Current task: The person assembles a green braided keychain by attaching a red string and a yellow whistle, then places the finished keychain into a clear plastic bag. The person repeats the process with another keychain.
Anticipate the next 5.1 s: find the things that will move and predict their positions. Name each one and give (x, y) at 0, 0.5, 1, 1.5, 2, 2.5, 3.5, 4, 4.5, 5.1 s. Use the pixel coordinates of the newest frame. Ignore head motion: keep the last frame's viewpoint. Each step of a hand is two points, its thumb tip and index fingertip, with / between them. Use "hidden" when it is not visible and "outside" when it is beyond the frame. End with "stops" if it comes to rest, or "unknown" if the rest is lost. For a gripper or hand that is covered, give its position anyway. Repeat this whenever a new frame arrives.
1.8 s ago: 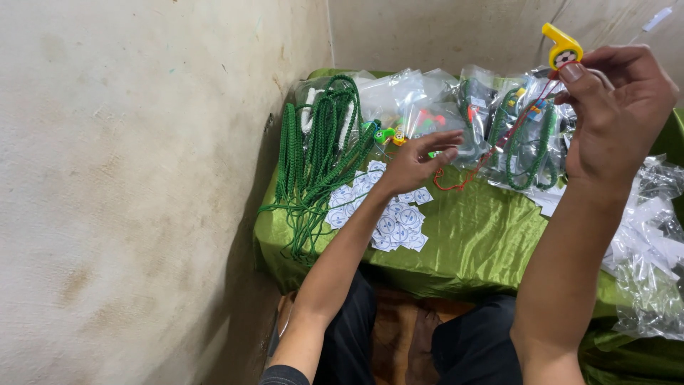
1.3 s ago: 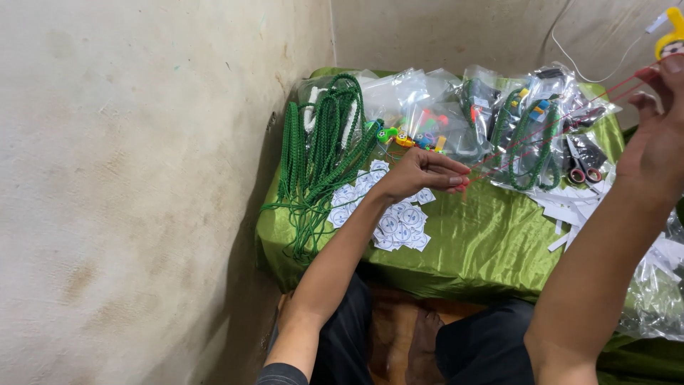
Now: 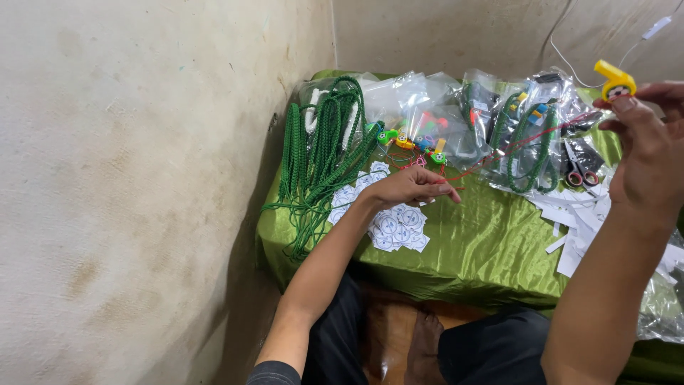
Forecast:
yellow whistle with red string: (617, 83) (554, 188) (527, 217) stops
green braided keychain cord: hidden hidden hidden hidden (358, 113) (365, 115) (326, 34) (322, 10) outside (499, 3)
left hand: (449, 187)/(457, 201) (406, 174)/(405, 185) (428, 194)/(421, 201) (428, 200)/(420, 206) (356, 157)/(351, 155) (372, 151)/(363, 152) (322, 70)/(323, 64) outside/(296, 4) (364, 21)/(369, 7) (432, 56)/(437, 42)
right hand: (619, 97)/(643, 89) (561, 195)/(562, 186) (520, 229)/(534, 200) (430, 210)/(427, 202) (437, 201)/(436, 196) (435, 199)/(435, 195) (436, 195)/(433, 193) (434, 195)/(431, 195) (433, 194)/(435, 184) (469, 176)/(460, 183)

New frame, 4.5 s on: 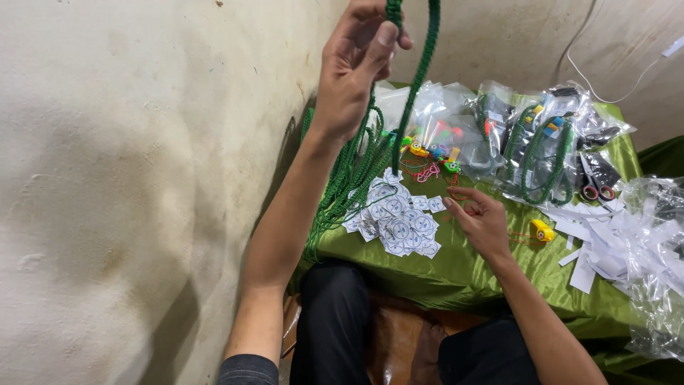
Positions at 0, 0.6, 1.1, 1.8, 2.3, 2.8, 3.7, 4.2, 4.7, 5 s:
green braided keychain cord: (411, 9) (520, 18) (508, 130) (538, 187) (488, 181) (403, 148) (438, 169) (434, 186) (433, 189) (432, 191)
left hand: (390, 33)/(396, 20) (455, 67)/(460, 55) (333, 41)/(345, 31) (369, 93)/(376, 96) (473, 192)/(474, 179) (411, 153)/(413, 153) (442, 181)/(432, 184) (462, 194)/(466, 182) (455, 196)/(457, 185) (457, 195)/(462, 183)
right hand: (446, 202)/(448, 193) (483, 186)/(473, 192) (594, 188)/(584, 191) (567, 178)/(563, 190) (505, 185)/(505, 186) (522, 204)/(527, 207) (501, 211)/(494, 192) (487, 221)/(491, 191) (502, 223)/(492, 196) (496, 214)/(488, 203)

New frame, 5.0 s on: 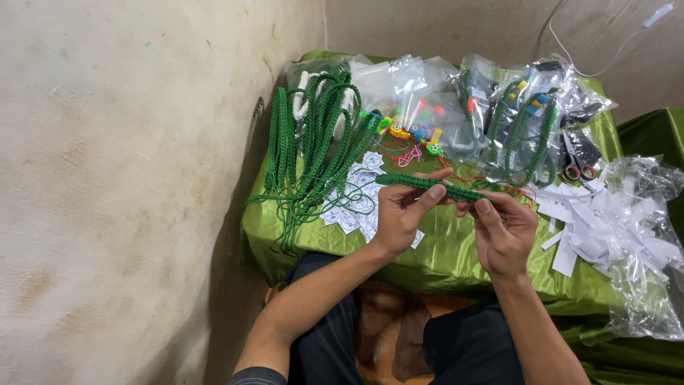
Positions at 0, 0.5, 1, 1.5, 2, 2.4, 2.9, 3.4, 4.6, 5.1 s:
green braided keychain cord: (415, 183) (430, 177) (434, 185) (438, 183) (443, 205) (444, 209) (450, 219) (453, 222) (463, 206) (503, 195)
left hand: (441, 187)/(446, 173) (416, 175)/(420, 156) (429, 185)/(435, 170) (416, 176)/(423, 155) (447, 207)/(448, 178) (454, 213)/(458, 192) (463, 225)/(460, 212) (457, 224)/(451, 217) (450, 207)/(455, 194) (432, 193)/(434, 178)
right hand: (482, 204)/(474, 193) (542, 203)/(534, 205) (519, 205)/(514, 195) (549, 199)/(537, 190) (485, 220)/(479, 203) (485, 225)/(484, 208) (481, 231)/(480, 218) (461, 235)/(467, 232) (494, 222)/(495, 199) (537, 204)/(539, 197)

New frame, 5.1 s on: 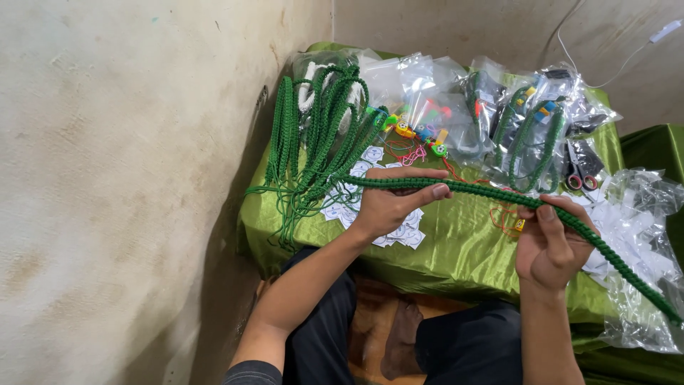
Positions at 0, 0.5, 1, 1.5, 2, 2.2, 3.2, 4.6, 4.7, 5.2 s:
green braided keychain cord: (513, 198) (500, 213) (526, 207) (529, 206) (547, 202) (553, 201) (573, 199) (421, 156) (414, 157) (402, 163)
left hand: (444, 192)/(446, 176) (460, 205)/(463, 192) (436, 182)/(441, 172) (428, 176)/(431, 163) (376, 144)/(399, 149) (348, 136)/(366, 128) (240, 128)/(254, 113) (314, 132)/(297, 104) (303, 132)/(289, 104) (284, 138)/(275, 112)
right hand: (545, 208)/(547, 202) (506, 219)/(505, 201) (530, 206)/(532, 199) (544, 209)/(551, 202) (573, 208)/(572, 205) (581, 210)/(581, 207) (599, 208)/(604, 208) (544, 192)/(539, 181) (557, 193)/(543, 182) (606, 214)/(571, 197)

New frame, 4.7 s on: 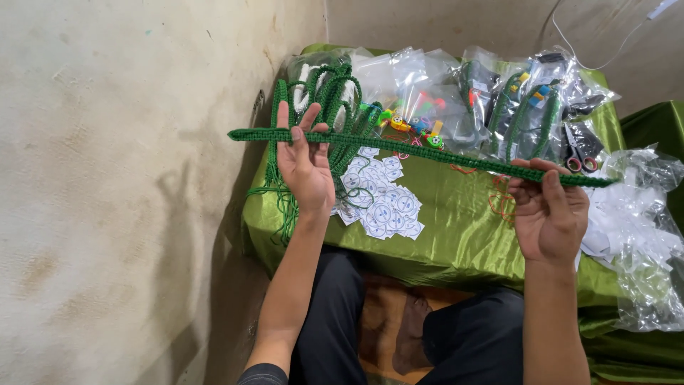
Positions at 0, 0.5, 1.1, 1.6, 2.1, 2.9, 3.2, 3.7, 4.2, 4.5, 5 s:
green braided keychain cord: (404, 149) (392, 155) (391, 156) (391, 154) (408, 164) (437, 177) (454, 178) (459, 187) (503, 182) (504, 188) (514, 195)
left hand: (295, 131)/(281, 105) (276, 138)/(268, 114) (274, 139)/(267, 115) (278, 140)/(270, 116) (294, 140)/(286, 116) (322, 148)/(319, 122) (335, 154)/(333, 126) (354, 159)/(353, 133) (377, 159)/(389, 145) (386, 161)/(397, 149) (380, 163)/(393, 159)
right hand: (548, 175)/(535, 165) (598, 193)/(563, 178) (593, 196)/(560, 182) (586, 198)/(550, 173) (507, 189)/(505, 176) (494, 194)/(494, 183) (515, 193)/(515, 182) (493, 197)/(495, 178) (545, 191)/(545, 183) (520, 197)/(518, 179) (514, 194)/(520, 184)

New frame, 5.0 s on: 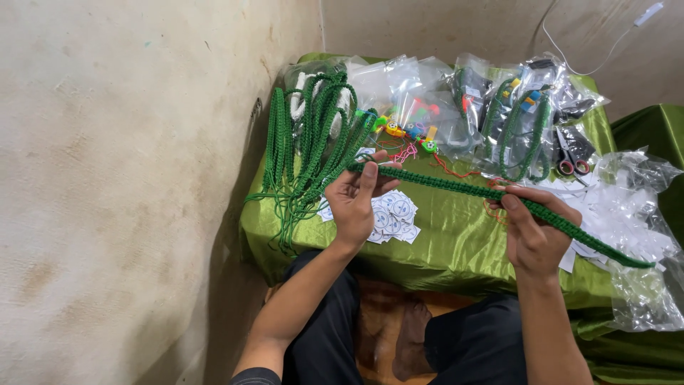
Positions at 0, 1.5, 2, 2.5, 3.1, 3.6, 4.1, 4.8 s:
green braided keychain cord: (504, 197) (503, 189) (545, 185) (521, 223) (403, 208) (406, 191) (396, 198) (407, 191)
left hand: (374, 167)/(386, 164) (318, 156)/(317, 147) (234, 149)/(230, 139) (378, 192)/(393, 177) (365, 143)/(383, 131) (376, 122)/(402, 118) (392, 128)/(414, 136) (422, 144)/(437, 161)
right hand: (506, 196)/(511, 187) (551, 193)/(550, 186) (605, 190)/(609, 187) (514, 212)/(510, 191) (418, 231)/(410, 241) (412, 207)/(399, 217) (504, 180)/(500, 167) (490, 172)/(491, 171)

